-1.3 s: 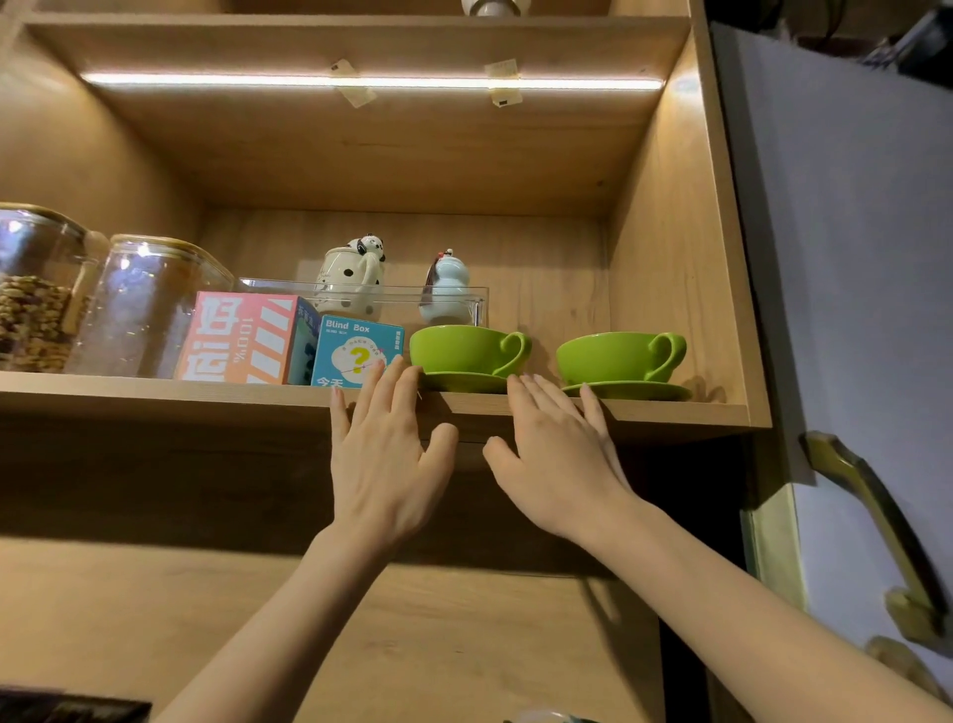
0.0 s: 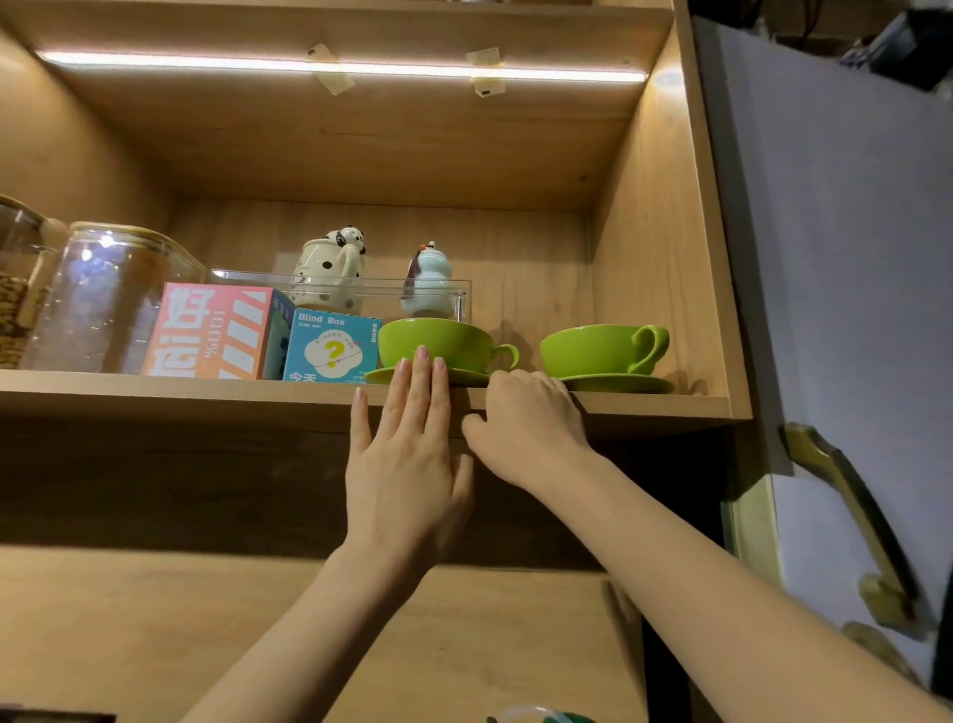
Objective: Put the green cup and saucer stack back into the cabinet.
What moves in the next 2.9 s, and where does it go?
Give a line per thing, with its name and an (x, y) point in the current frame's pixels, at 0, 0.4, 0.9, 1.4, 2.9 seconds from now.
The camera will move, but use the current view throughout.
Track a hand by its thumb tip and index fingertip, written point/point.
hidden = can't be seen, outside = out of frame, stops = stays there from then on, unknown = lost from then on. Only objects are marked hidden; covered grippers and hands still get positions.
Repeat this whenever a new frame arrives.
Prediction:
green cup and saucer: (597, 358) (604, 357) (616, 354) (620, 355) (626, 354)
left hand: (469, 439)/(437, 359) (548, 416)/(547, 329) (575, 414)/(561, 366) (606, 436)/(586, 349) (613, 410)/(587, 370)
right hand: (472, 403)/(489, 392) (561, 428)/(551, 348) (619, 429)/(590, 347) (650, 443)/(644, 348) (679, 419)/(673, 360)

